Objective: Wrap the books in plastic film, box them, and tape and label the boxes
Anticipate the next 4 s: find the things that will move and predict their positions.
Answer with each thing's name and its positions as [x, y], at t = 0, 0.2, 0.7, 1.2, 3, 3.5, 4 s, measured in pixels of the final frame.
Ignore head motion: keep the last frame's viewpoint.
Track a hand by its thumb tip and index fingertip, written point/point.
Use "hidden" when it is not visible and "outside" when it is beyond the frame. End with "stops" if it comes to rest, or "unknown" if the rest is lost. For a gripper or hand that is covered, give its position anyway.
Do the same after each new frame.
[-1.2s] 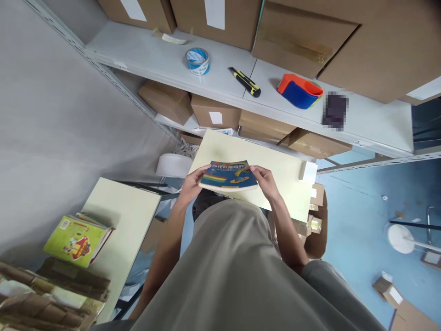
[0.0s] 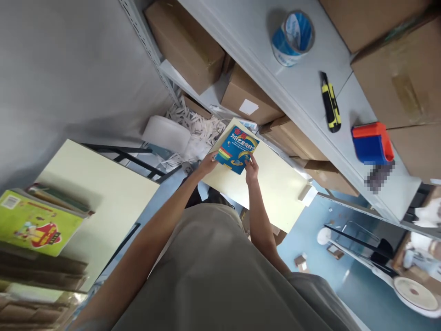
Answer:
translucent plastic film sheet: [200, 145] [200, 145] [200, 145] [189, 144] [182, 144] [173, 138] [217, 163]
left hand: [218, 163]/[224, 154] [209, 162]/[213, 156] [191, 159]/[193, 157] [188, 158]/[188, 157] [175, 148]/[174, 149] [151, 141]/[156, 138] [180, 176]/[195, 172]
right hand: [246, 160]/[248, 153] [245, 160]/[246, 157] [196, 129]/[197, 131] [195, 145]/[196, 144] [177, 139]/[183, 136] unknown

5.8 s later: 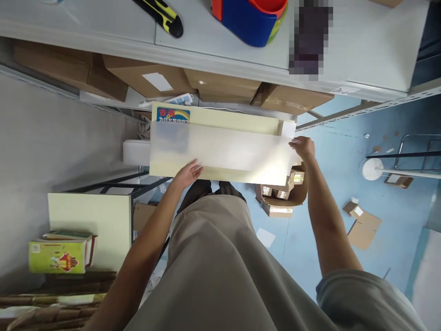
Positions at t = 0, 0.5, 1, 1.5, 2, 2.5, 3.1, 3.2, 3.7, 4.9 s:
blue picture books: [172, 130] [172, 130] [173, 131] [170, 124] [220, 121] [259, 159] [257, 157] stops
translucent plastic film sheet: [224, 149] [215, 152] [211, 148] [213, 149] [232, 157] [222, 160] [221, 157] [220, 157] [219, 157] [230, 157]
left hand: [199, 161]/[196, 161] [188, 159]/[189, 161] [165, 119]/[160, 120] [166, 112]/[162, 110] [209, 124]/[206, 119] [252, 149]/[247, 148] [240, 166]/[241, 153] [237, 166]/[238, 153] [224, 166]/[219, 151] [223, 164]/[222, 151]
right hand: [292, 146]/[293, 144] [192, 154]/[191, 148] [187, 158]/[183, 150] [186, 165]/[181, 153] [214, 167]/[214, 159] [273, 164]/[267, 161] [270, 161]/[264, 158] [271, 160]/[264, 158] [268, 159]/[260, 156] [282, 161]/[281, 163]

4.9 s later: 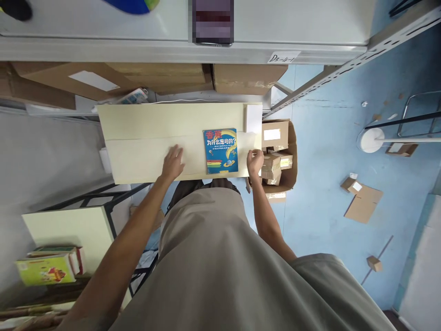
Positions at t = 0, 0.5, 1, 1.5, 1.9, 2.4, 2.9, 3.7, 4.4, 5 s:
blue picture books: [221, 151] [221, 151] [221, 151] [221, 151] [218, 151] [207, 149] [191, 151] [190, 153] [193, 154] [164, 151]
translucent plastic film sheet: [186, 156] [180, 158] [180, 157] [180, 155] [178, 156] [173, 155] [168, 155] [177, 156] [181, 155] [159, 153]
left hand: [187, 163]/[185, 149] [221, 154]/[208, 147] [221, 155]/[204, 146] [223, 153]/[205, 146] [222, 154]/[206, 147] [211, 168]/[212, 159] [193, 168]/[195, 163] [180, 165]/[178, 160] [179, 165]/[184, 154] [161, 160]/[165, 157]
right hand: [251, 151]/[251, 153] [224, 156]/[222, 153] [232, 150]/[235, 150] [232, 151]/[234, 153] [230, 152]/[231, 153] [209, 154]/[211, 151] [191, 139]/[182, 124] [190, 136]/[191, 131] [203, 156]/[209, 157] [159, 165]/[160, 162]

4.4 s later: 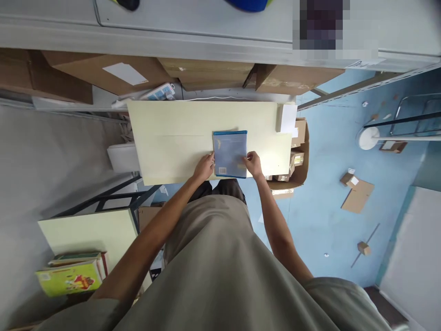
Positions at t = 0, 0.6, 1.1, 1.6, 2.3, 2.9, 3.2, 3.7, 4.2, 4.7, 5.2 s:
blue picture books: [230, 154] [205, 151] [202, 157] [182, 143] [217, 144] stops
translucent plastic film sheet: [220, 154] [203, 153] [196, 158] [176, 145] [214, 146] stops
yellow and black utility knife: [125, 3] [125, 3] [125, 3] [125, 3] [125, 3] [125, 3] outside outside [222, 159] [208, 142] [202, 137]
left hand: [213, 164]/[216, 153] [199, 160]/[201, 157] [188, 164]/[188, 156] [169, 147]/[168, 142] [204, 152]/[204, 144] [162, 109]/[166, 108] [99, 77]/[109, 79] [168, 138]/[172, 132] [200, 157]/[203, 153] [190, 144]/[197, 132] [187, 140]/[197, 130]
right hand: [242, 155]/[247, 157] [200, 165]/[201, 162] [213, 159]/[219, 158] [186, 142]/[190, 139] [227, 146]/[230, 146] [180, 94]/[176, 73] outside [128, 23]/outside [214, 173]/[218, 166] [203, 153]/[208, 139] [199, 145]/[202, 131]

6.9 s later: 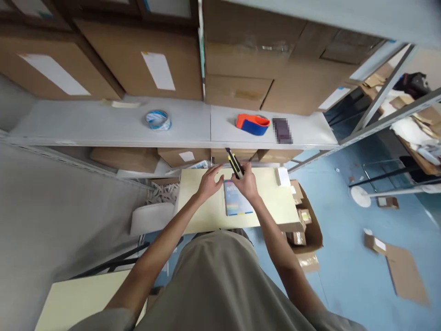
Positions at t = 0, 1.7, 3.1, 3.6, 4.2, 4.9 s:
blue picture books: [238, 198] [238, 193] [242, 187] [224, 193] [221, 195] [203, 194]
translucent plastic film sheet: [238, 199] [238, 194] [242, 187] [225, 193] [221, 195] [203, 195]
yellow and black utility knife: [235, 164] [208, 127] stops
left hand: [222, 177]/[225, 165] [232, 200]/[224, 196] [235, 188]/[229, 182] [223, 197]/[220, 196] [216, 205]/[210, 193] [187, 193]/[188, 198]
right hand: [234, 175]/[238, 165] [247, 193]/[247, 193] [263, 183]/[255, 188] [247, 186]/[246, 183] [224, 191]/[226, 198] [205, 190]/[208, 191]

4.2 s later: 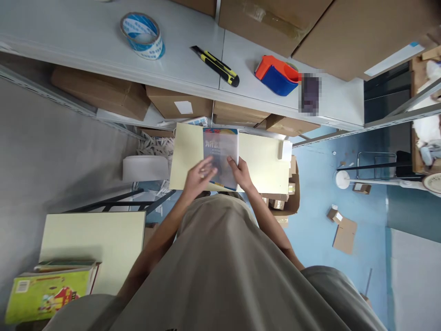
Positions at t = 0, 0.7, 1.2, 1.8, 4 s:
blue picture books: [220, 159] [201, 156] [196, 146] [196, 142] [196, 142]
translucent plastic film sheet: [220, 160] [201, 156] [196, 147] [196, 142] [196, 142]
left hand: [216, 170]/[210, 156] [183, 150]/[183, 156] [178, 150]/[179, 147] [168, 227]/[169, 226] unknown
right hand: [228, 157]/[228, 164] [204, 151]/[207, 153] [203, 149]/[207, 147] [192, 205]/[191, 201] outside

